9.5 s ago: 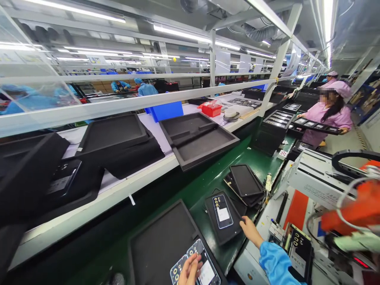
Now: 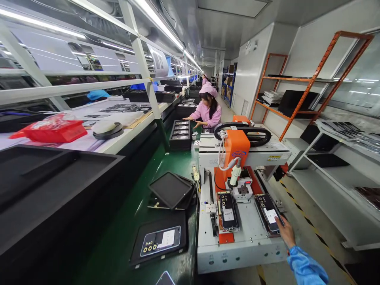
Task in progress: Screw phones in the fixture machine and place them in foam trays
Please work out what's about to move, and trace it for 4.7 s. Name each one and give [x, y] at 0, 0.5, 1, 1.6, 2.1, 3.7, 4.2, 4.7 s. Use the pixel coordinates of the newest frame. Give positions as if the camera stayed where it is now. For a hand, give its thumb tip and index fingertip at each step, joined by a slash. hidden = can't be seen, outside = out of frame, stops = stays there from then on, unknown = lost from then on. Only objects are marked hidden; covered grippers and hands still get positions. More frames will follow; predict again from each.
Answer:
right hand: [276, 215]/[275, 215] [271, 221]/[270, 218] [200, 274]/[193, 274] outside outside outside outside [189, 265]/[192, 262]

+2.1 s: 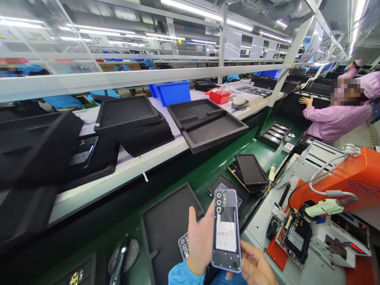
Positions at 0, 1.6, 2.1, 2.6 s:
blue-framed phone with white label: [226, 230] [222, 231] [168, 277] hidden
left hand: [196, 205]/[221, 194] [195, 213]/[218, 204] [155, 260]/[169, 254] unknown
right hand: [243, 263]/[230, 242] [237, 254]/[227, 241] [244, 247]/[238, 245] [241, 229]/[240, 229]

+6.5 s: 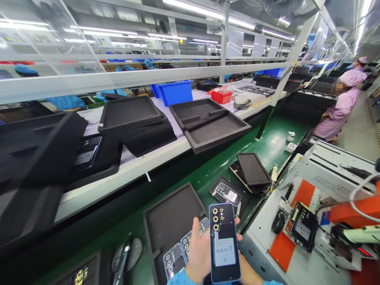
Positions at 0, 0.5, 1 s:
blue phone with gold camera rings: [224, 241] [224, 244] [212, 245]
left hand: [199, 216]/[237, 221] [201, 220]/[232, 217] [208, 228]/[218, 225]

